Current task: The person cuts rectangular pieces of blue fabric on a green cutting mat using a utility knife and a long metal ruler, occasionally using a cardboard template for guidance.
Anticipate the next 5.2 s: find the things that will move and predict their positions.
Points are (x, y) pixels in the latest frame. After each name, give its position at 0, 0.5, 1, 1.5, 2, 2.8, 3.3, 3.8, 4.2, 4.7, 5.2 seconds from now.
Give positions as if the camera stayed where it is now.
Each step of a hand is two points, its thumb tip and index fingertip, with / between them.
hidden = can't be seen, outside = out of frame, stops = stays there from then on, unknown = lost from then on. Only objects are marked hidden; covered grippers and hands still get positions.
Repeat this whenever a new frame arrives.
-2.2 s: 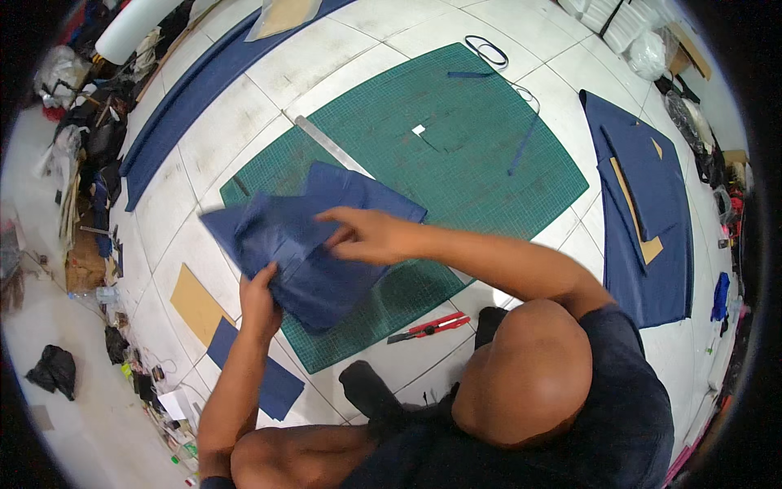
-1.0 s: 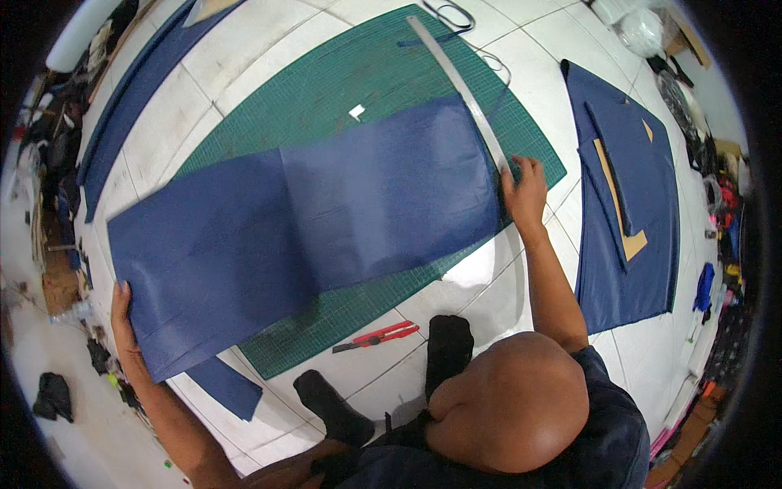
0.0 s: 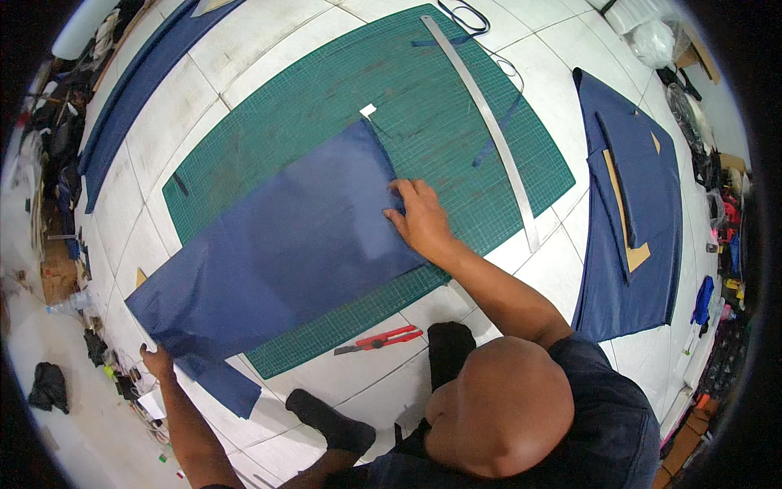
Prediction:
long blue fabric sheet: (281, 251) (292, 232) (292, 239) (277, 252) (276, 251) (283, 230) stops
long metal ruler: (491, 122) (491, 122) (491, 122) (491, 122) (491, 122) (483, 106) (377, 147) (369, 199) (369, 199) (369, 199) (370, 181)
red utility knife: (381, 340) (381, 340) (381, 340) (381, 340) (381, 340) (381, 340) (381, 340) (372, 340) (422, 263) (466, 232) (448, 214)
left hand: (157, 342)/(143, 343) (304, 288)/(278, 266) (330, 281)/(304, 256) (371, 282)/(352, 262) (368, 279)/(354, 261) (361, 279)/(347, 261) (361, 280)/(348, 260) (339, 268)/(334, 254) (253, 234)/(252, 227) (336, 260)/(330, 253) (356, 219)/(325, 187)
right hand: (390, 212)/(397, 187) (391, 192)/(399, 188) (420, 221)/(429, 208) (429, 222)/(432, 208) (426, 219)/(432, 209) (513, 197)/(528, 188) (430, 238)/(433, 220) (391, 351)/(386, 331) (425, 281)/(429, 253) (448, 233)/(458, 226) (434, 236)/(451, 228)

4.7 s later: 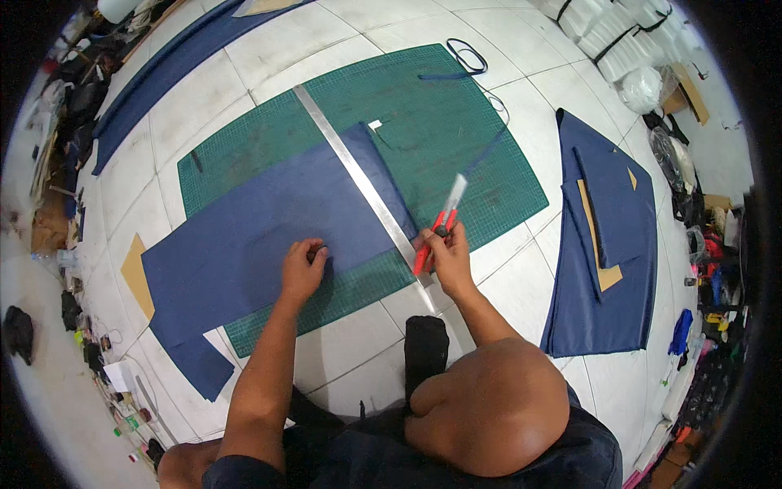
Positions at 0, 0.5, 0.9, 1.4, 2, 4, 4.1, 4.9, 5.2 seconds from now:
long metal ruler: (367, 192) (365, 178) (352, 178) (361, 171) (365, 178) (365, 184) (365, 184) (355, 189) (331, 200)
red utility knife: (441, 226) (427, 216) (415, 287) (422, 282) (428, 281) (431, 227) (426, 208) (480, 200) (444, 214)
narrow blue fabric strip: hidden hidden hidden hidden hidden (384, 185) (384, 184) (521, 163) (521, 163)
left hand: (323, 251)/(319, 245) (346, 216)/(323, 186) (355, 207)/(333, 162) (367, 204)/(345, 157) (370, 208)/(344, 152) (368, 208)/(342, 148) (367, 207)/(341, 147) (362, 206)/(337, 158) (337, 216)/(318, 171)
right hand: (426, 229)/(435, 226) (414, 237)/(429, 232) (410, 305)/(425, 297) (412, 300)/(428, 297) (416, 301)/(431, 294) (426, 255)/(437, 246) (417, 239)/(430, 229) (462, 210)/(475, 210) (436, 230)/(450, 221)

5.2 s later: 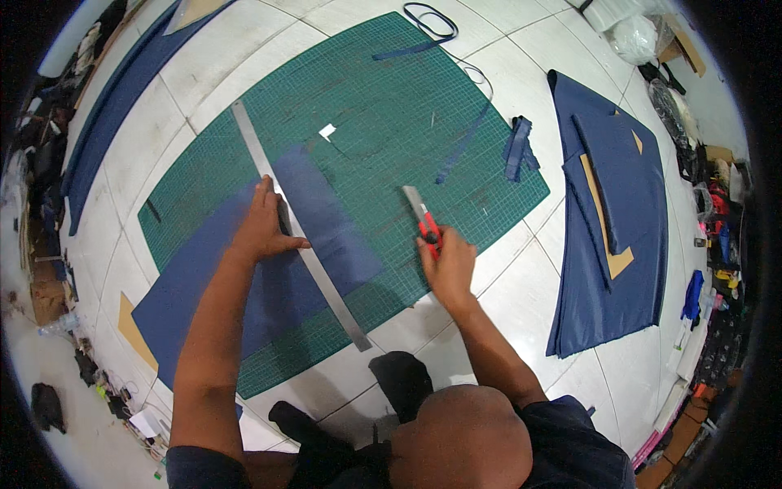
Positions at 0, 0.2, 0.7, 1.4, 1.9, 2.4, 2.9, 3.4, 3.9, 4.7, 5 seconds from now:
long metal ruler: (296, 230) (290, 229) (286, 235) (286, 235) (286, 235) (286, 235) (286, 235) (294, 226) (277, 236) (263, 248) (262, 249)
red utility knife: (426, 225) (429, 216) (427, 208) (430, 224) stops
tan cardboard template: (131, 328) (131, 328) (131, 328) (138, 325) (130, 332) (26, 251) (247, 235) (417, 213) (348, 222) (306, 226) (302, 226)
left hand: (306, 245)/(277, 196) (296, 246)/(270, 194) (177, 390)/(163, 385) (151, 342)/(144, 355) (137, 349)/(137, 352) (31, 299)/(28, 288) (147, 240)/(157, 227) (306, 232)/(281, 184) (294, 258)/(270, 204) (283, 262)/(257, 213) (281, 262)/(254, 211)
right hand: (420, 244)/(436, 230) (427, 234)/(444, 215) (410, 244)/(410, 223) (463, 257)/(458, 239) (541, 259)/(543, 243) (414, 126)/(410, 83) (309, 123)/(274, 172) (446, 210)/(446, 191) (378, 222)/(385, 205) (329, 219)/(345, 195) (326, 220)/(339, 196)

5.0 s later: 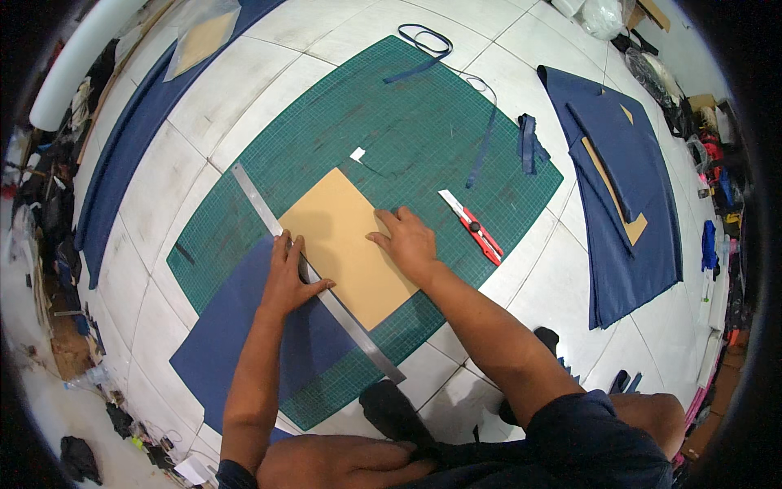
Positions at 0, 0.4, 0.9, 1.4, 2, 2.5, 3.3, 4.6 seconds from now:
tan cardboard template: (348, 247) (348, 246) (353, 247) (354, 248) (356, 249) (348, 247) (342, 253) (395, 324)
left hand: (331, 285)/(297, 239) (330, 288)/(292, 240) (327, 284)/(292, 239) (328, 286)/(292, 239) (327, 286)/(293, 240) (333, 286)/(296, 241) (336, 301)/(290, 247) (335, 304)/(289, 243)
right hand: (373, 237)/(381, 213) (372, 236)/(378, 213) (421, 222)/(422, 211) (428, 278)/(443, 262) (429, 278)/(443, 264) (356, 268)/(321, 223) (362, 268)/(323, 219) (419, 327)/(399, 285)

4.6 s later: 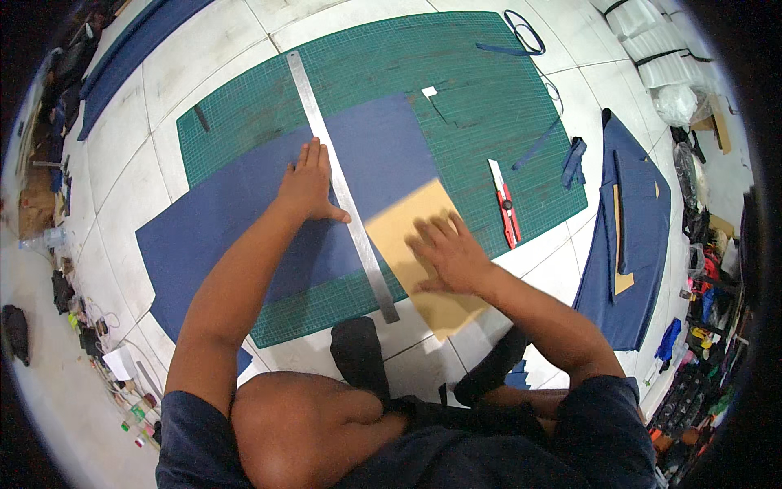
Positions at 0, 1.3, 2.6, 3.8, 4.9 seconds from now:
red utility knife: (506, 204) (337, 147) (440, 155) (616, 142) (370, 257)
tan cardboard template: (428, 257) (461, 292) stops
small blue fabric rectangle: hidden hidden (383, 174) (590, 151) (526, 152)
right hand: (419, 275)/(415, 227) (340, 167)/(349, 161) (416, 184)/(445, 169) (604, 163)/(616, 159) (370, 285)/(387, 266)

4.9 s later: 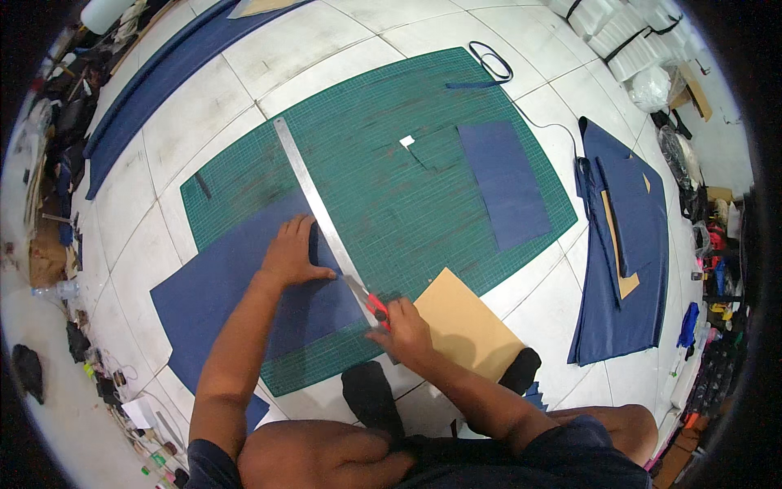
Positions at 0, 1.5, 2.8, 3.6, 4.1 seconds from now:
long blue fabric sheet: (244, 281) (245, 284) (307, 252) (322, 241) (322, 241)
long metal ruler: (332, 240) (328, 240) (348, 231) (337, 230) (333, 242)
red utility knife: (371, 304) (339, 217) (417, 162) (365, 302) (476, 283)
left hand: (330, 279)/(312, 218) (315, 282)/(312, 227) (321, 277)/(291, 247) (347, 250)/(332, 208) (344, 258)/(322, 212)
right hand: (375, 331)/(389, 312) (340, 248)/(350, 231) (410, 194)/(422, 178) (375, 321)/(385, 308) (471, 315)/(491, 292)

